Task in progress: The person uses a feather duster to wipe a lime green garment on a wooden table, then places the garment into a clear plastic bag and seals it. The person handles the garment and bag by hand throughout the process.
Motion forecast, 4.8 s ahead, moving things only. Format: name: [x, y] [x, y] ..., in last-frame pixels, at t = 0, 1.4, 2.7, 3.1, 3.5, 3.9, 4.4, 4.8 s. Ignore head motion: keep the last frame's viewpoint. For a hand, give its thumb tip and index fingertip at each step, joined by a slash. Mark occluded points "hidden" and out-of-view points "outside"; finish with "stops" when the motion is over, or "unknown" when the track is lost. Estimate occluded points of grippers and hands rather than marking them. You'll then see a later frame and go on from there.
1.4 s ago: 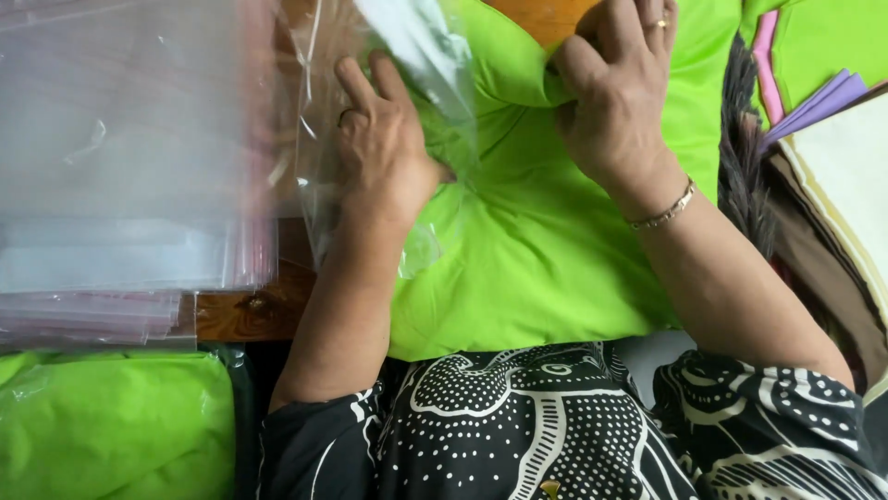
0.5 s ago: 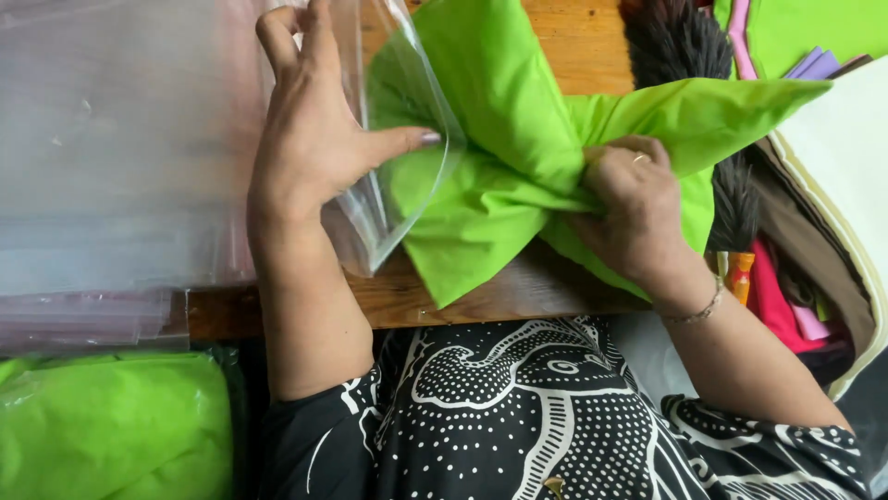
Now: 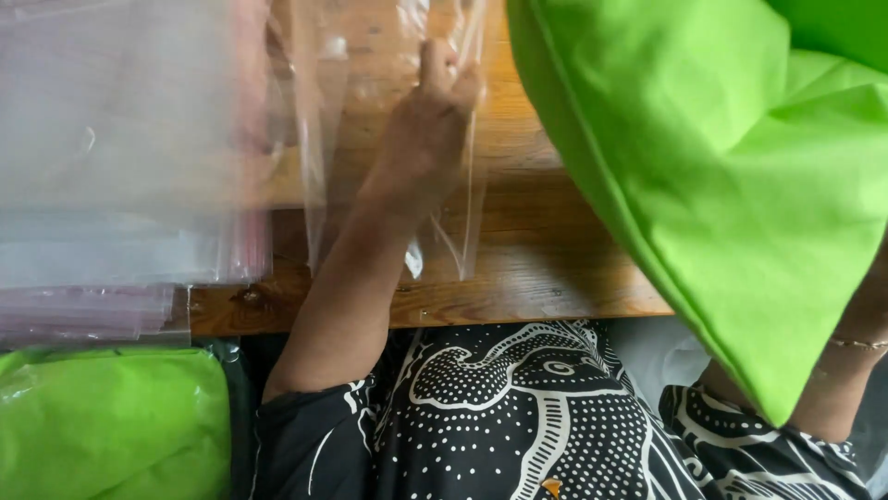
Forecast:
lime green cushion: [721, 153] [590, 164] [612, 106] [615, 113] [593, 127] [585, 135] [608, 154] [596, 157]
clear zip plastic bag: [393, 139] [379, 107] [396, 77] [453, 103] [412, 115] [413, 115] [446, 122] [443, 116]
left hand: [435, 113]/[453, 86] [447, 47]/[432, 32] [418, 161]/[418, 143] [568, 177]/[555, 129] [527, 82]/outside [496, 134]/[523, 84] [549, 131]/[570, 88] [563, 149]/[560, 95]
right hand: [748, 134]/[810, 44] [510, 155]/[450, 111] [587, 60]/[579, 10] [555, 69]/[577, 8] [535, 117]/[559, 48] [536, 142]/[554, 92] [586, 5]/outside outside/[549, 5]

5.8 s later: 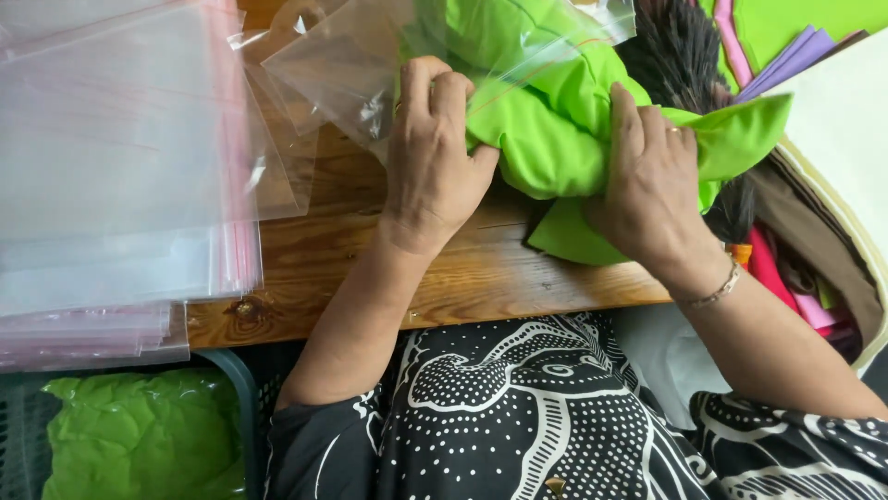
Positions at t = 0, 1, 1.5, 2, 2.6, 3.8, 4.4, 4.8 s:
lime green cushion: [576, 118] [547, 163] [544, 133] [560, 114] [543, 109] [550, 112] [532, 113] [514, 115]
clear zip plastic bag: [437, 62] [379, 106] [408, 105] [446, 75] [430, 86] [461, 108] [433, 90] [429, 85]
left hand: [470, 138]/[465, 99] [483, 94]/[478, 14] [503, 127]/[504, 120] [364, 171]/[366, 164] [491, 181]/[481, 172] [560, 305]/[588, 251] [558, 138]/[553, 48] [538, 119]/[523, 45]
right hand: [591, 186]/[624, 88] [610, 191]/[588, 145] [596, 128]/[550, 69] [639, 90]/[612, 39] [623, 96]/[630, 33] [616, 74]/[660, 81] [576, 67]/[579, 82] [570, 115]/[654, 2]

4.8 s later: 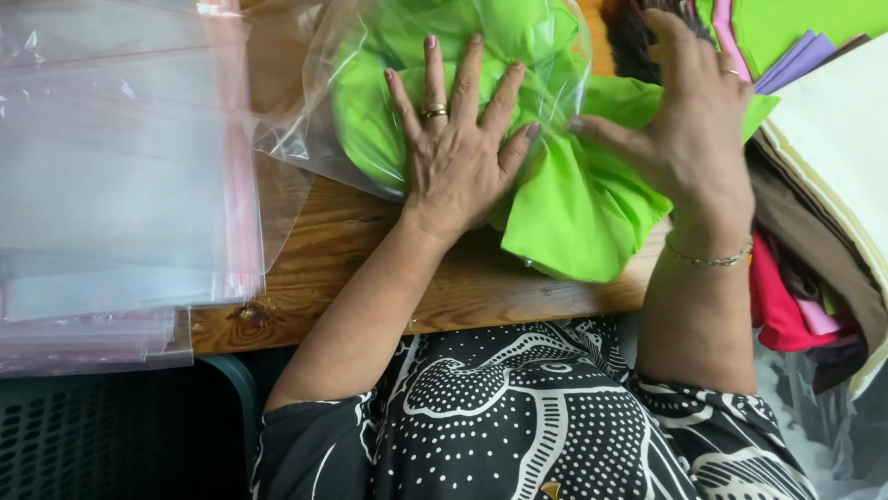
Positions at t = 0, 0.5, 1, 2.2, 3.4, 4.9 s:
lime green cushion: [513, 125] [511, 133] [523, 135] [545, 119] [525, 95] [437, 131]
clear zip plastic bag: [430, 97] [430, 103] [420, 120] [511, 112] [498, 95] [444, 138]
left hand: [536, 128]/[521, 57] [526, 112]/[502, 52] [577, 89]/[527, 16] [481, 84]/[429, 34] [576, 196]/[508, 162] [628, 176]/[579, 72]
right hand: [568, 125]/[648, 15] [547, 268]/[625, 135] [633, 176]/[622, 159] [651, 125]/[666, 97] [611, 159]/[693, 49] [648, 119]/[614, 91]

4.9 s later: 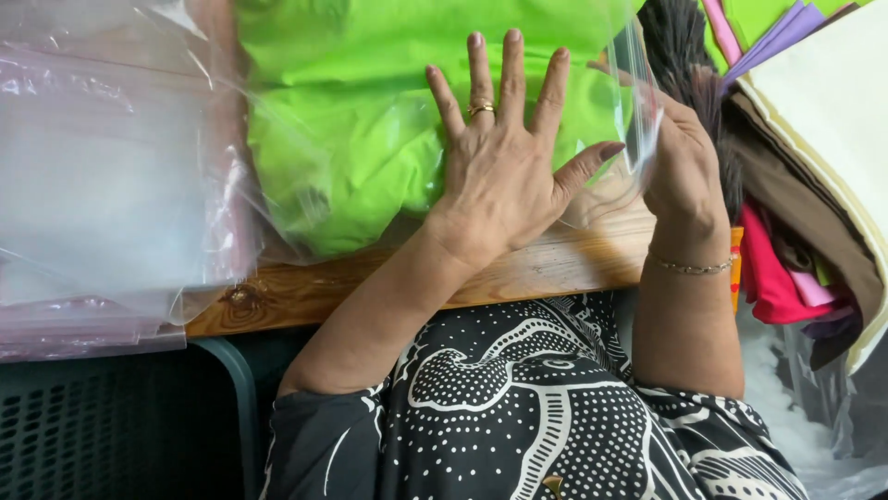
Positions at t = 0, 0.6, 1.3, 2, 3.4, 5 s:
lime green cushion: [423, 111] [375, 127] [378, 129] [419, 146] [428, 125] [416, 123]
clear zip plastic bag: [430, 118] [389, 133] [392, 135] [454, 145] [435, 131] [429, 129]
left hand: [614, 150]/[563, 46] [608, 212]/[576, 125] [546, 143]/[493, 51] [573, 87]/outside [522, 96]/[460, 4] [520, 138]/[494, 62]
right hand: [634, 92]/[600, 67] [634, 67]/[600, 58] [595, 110]/[606, 84] [608, 98]/[664, 51] [628, 58]/outside [600, 170]/[534, 149]

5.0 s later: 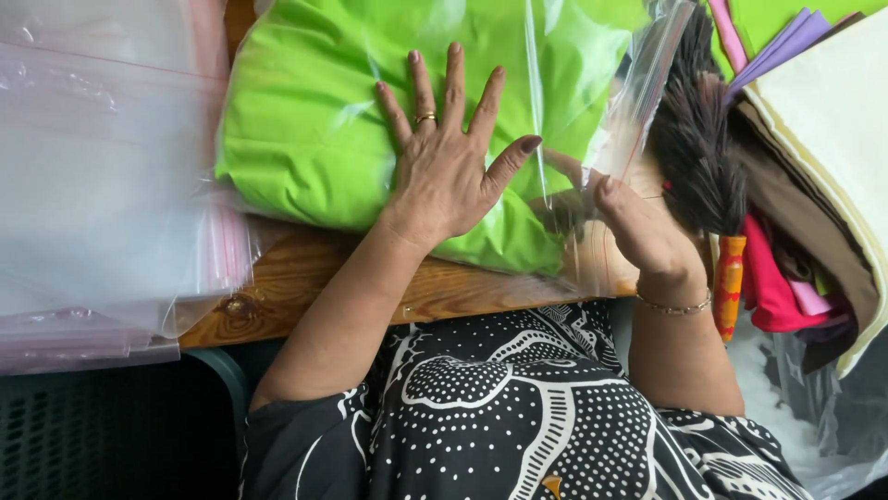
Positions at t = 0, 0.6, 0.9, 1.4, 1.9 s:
lime green cushion: [423, 125] [422, 111] [422, 103] [431, 152] [432, 138]
clear zip plastic bag: [437, 132] [432, 115] [430, 103] [452, 157] [439, 138]
left hand: [531, 143]/[503, 63] [546, 167]/[531, 87] [534, 163]/[524, 87] [511, 169]/[490, 128] [420, 13]/outside
right hand: [616, 179]/[543, 153] [629, 39]/[570, 35] [586, 11]/outside [627, 44]/[620, 80] [573, 56]/[573, 52]

